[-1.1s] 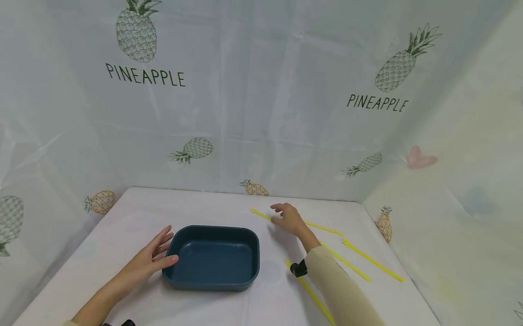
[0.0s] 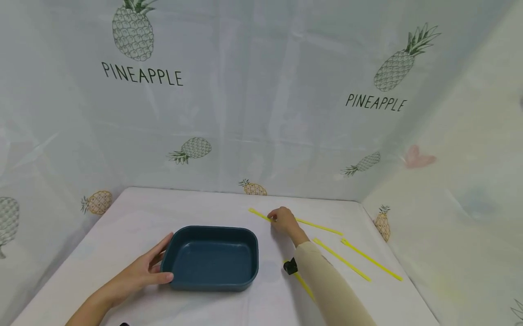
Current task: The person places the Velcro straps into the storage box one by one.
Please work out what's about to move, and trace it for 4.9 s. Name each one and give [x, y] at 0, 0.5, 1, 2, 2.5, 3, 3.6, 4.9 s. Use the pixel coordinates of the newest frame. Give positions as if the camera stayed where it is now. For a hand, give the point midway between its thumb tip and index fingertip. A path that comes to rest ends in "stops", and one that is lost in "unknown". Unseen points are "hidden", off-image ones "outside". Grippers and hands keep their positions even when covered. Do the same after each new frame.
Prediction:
yellow Velcro strap: [271, 220] [272, 221] [272, 221] [273, 220] [271, 215] [271, 214] [269, 211] [236, 213]
right hand: [271, 222] [272, 222] [272, 222] [273, 223] [271, 219] [271, 218] [268, 215] [236, 217]

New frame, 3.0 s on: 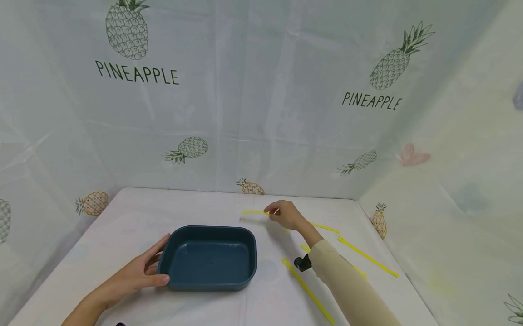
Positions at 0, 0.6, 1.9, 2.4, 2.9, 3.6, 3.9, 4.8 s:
yellow Velcro strap: [268, 213] [267, 211] [234, 213] [219, 223] [216, 233] [214, 238] [214, 240] [212, 250]
right hand: [268, 217] [266, 214] [233, 216] [217, 225] [213, 236] [211, 241] [211, 243] [209, 252]

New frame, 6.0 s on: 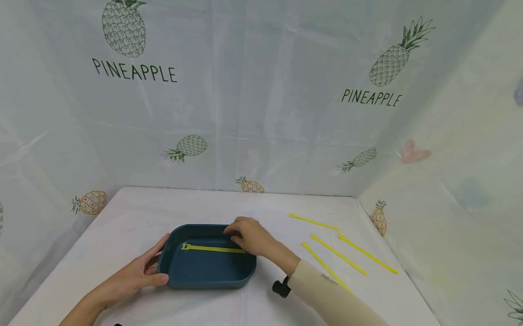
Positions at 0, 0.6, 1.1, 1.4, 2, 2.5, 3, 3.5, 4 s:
right hand: [227, 239] [279, 213] [305, 216] [312, 221] [313, 224] [312, 224] [312, 224] [312, 224] [310, 219]

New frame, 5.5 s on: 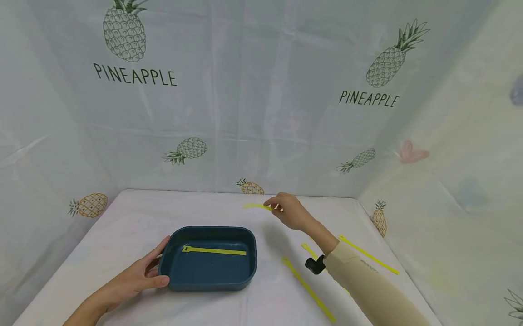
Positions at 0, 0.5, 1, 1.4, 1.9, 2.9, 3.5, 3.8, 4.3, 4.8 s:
yellow Velcro strap: [273, 209] [259, 212] [248, 214] [235, 217] [225, 223] [220, 235] [216, 241] [216, 244] [215, 246] [214, 249]
right hand: [270, 212] [255, 215] [244, 217] [231, 220] [222, 225] [215, 237] [212, 244] [212, 246] [209, 249] [209, 251]

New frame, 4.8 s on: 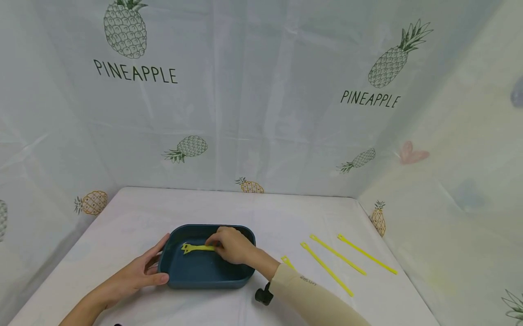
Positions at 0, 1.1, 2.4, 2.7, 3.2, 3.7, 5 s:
right hand: [209, 250] [208, 254] [209, 255] [213, 252] [233, 240] [271, 233] [348, 243]

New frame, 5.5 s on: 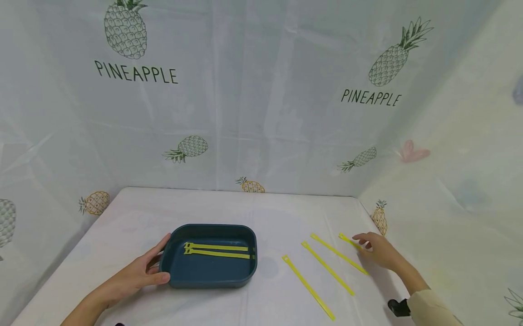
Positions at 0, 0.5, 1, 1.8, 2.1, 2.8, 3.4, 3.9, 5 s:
yellow Velcro strap: [363, 248] [363, 248] [363, 250] [365, 251] [366, 252] [367, 252] [366, 252] [366, 251] [339, 234]
right hand: [360, 249] [363, 252] [363, 253] [366, 253] [366, 254] [365, 254] [366, 255] [368, 252] [333, 235]

